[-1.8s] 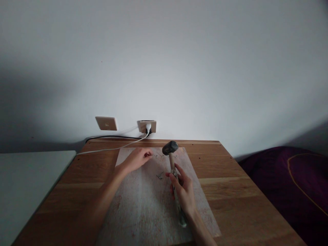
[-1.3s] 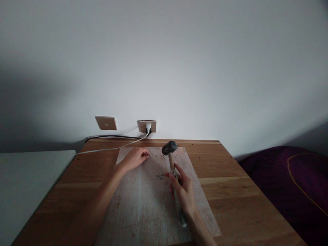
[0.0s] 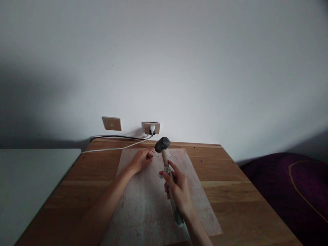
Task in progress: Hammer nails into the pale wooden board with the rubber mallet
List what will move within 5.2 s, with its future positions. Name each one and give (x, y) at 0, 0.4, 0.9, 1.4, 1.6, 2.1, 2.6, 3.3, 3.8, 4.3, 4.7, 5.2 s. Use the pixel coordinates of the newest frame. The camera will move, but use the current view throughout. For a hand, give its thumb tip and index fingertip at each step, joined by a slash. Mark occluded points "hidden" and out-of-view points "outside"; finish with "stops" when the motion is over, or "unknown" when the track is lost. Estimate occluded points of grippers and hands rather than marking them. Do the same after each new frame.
rubber mallet with wooden handle: (168, 172) (166, 175) (165, 178) (167, 175) (164, 177) (167, 177) (164, 177) (162, 178) (167, 177) (163, 178) (168, 176) (168, 176)
left hand: (152, 158)/(155, 155) (153, 159)/(154, 153) (154, 160)/(155, 150) (154, 158)/(155, 151) (154, 161)/(155, 149) (153, 158)/(155, 152) (154, 160)/(156, 148) (154, 161)/(156, 146) (153, 157)/(155, 150) (154, 160)/(156, 148) (153, 157)/(155, 148) (159, 161)/(156, 145)
right hand: (164, 171)/(167, 161) (162, 174)/(164, 165) (161, 177)/(162, 167) (163, 175)/(166, 165) (160, 178)/(161, 167) (163, 175)/(166, 166) (160, 178)/(162, 167) (159, 180)/(160, 168) (163, 175)/(166, 166) (159, 178)/(161, 168) (164, 174)/(167, 166) (164, 174)/(167, 164)

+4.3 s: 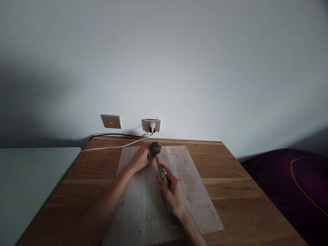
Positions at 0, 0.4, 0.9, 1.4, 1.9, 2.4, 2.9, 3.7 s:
rubber mallet with wooden handle: (163, 176) (169, 174) (169, 173) (184, 169) (180, 170) (177, 171) (176, 171) (175, 172)
small metal nail: hidden hidden hidden (166, 171) (158, 157) (147, 152) stops
left hand: (154, 157)/(156, 145) (153, 155)/(155, 146) (159, 159)/(156, 143) (160, 175)/(165, 175) (151, 162)/(155, 164) (145, 155)/(148, 156) stops
right hand: (159, 176)/(161, 166) (164, 172)/(168, 163) (165, 171)/(167, 162) (183, 166)/(184, 159) (178, 166)/(180, 159) (175, 167)/(179, 159) (174, 167)/(177, 159) (173, 169)/(174, 160)

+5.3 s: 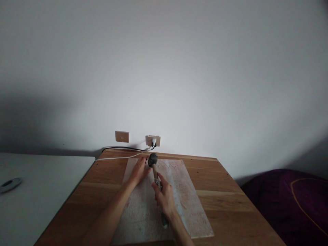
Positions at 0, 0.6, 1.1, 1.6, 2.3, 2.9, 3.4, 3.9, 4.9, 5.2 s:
rubber mallet with wooden handle: (157, 182) (160, 179) (162, 182) (159, 182) (159, 180) (184, 202) (184, 202) (184, 202) (186, 204) (191, 202)
small metal nail: hidden hidden hidden hidden hidden hidden (167, 185) (144, 165) stops
left hand: (150, 168)/(150, 160) (150, 168)/(150, 161) (149, 166)/(151, 160) (149, 168)/(149, 160) (149, 167)/(150, 162) (157, 184)/(164, 179) (166, 188)/(169, 191) (144, 166)/(146, 166) stops
right hand: (154, 181)/(157, 173) (156, 179)/(158, 170) (158, 181)/(161, 172) (155, 183)/(157, 173) (155, 179)/(157, 171) (181, 202)/(184, 193) (183, 203)/(184, 197) (183, 203)/(183, 196) (185, 213)/(184, 214) (188, 214)/(189, 215)

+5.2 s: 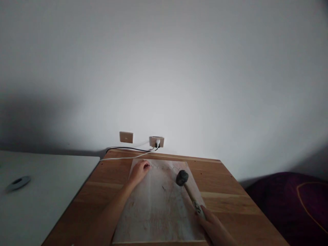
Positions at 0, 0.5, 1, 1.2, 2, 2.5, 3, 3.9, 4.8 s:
rubber mallet with wooden handle: (195, 203) (209, 166) (242, 133) (168, 164) (166, 175) (171, 180) (165, 180) hidden (169, 179)
right hand: (192, 214)/(193, 215) (217, 176)/(218, 173) (223, 132)/(229, 144) (166, 172)/(171, 177) (166, 183)/(169, 185) (171, 185)/(175, 189) (167, 186)/(170, 188) unknown

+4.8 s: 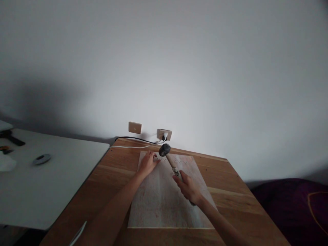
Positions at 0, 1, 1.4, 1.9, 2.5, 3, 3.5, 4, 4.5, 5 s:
rubber mallet with wooden handle: (175, 170) (169, 173) (188, 176) (190, 179) (184, 181) (177, 177) (170, 170) (166, 170) (170, 171) (168, 172)
small metal nail: hidden hidden (171, 175) (169, 164) (152, 158) stops
left hand: (158, 160)/(156, 157) (159, 162)/(153, 149) (165, 172)/(170, 171) (164, 168)/(168, 170) (151, 158)/(152, 158) (152, 159)/(153, 160) (153, 159)/(151, 159) (153, 162)/(152, 154) (152, 159)/(153, 160) (153, 160)/(152, 156)
right hand: (173, 176)/(178, 180) (167, 178)/(173, 181) (187, 182)/(191, 187) (189, 185)/(192, 191) (182, 185)/(186, 191) (175, 182)/(179, 187) (167, 175)/(172, 179) (164, 176)/(170, 180) (168, 175)/(173, 180) (165, 176)/(170, 181)

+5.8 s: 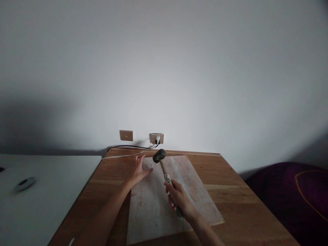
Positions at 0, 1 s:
rubber mallet with wooden handle: (167, 178) (177, 194)
left hand: (151, 169)/(146, 156) (141, 189)/(139, 183)
right hand: (165, 181)/(167, 189) (197, 214)/(196, 199)

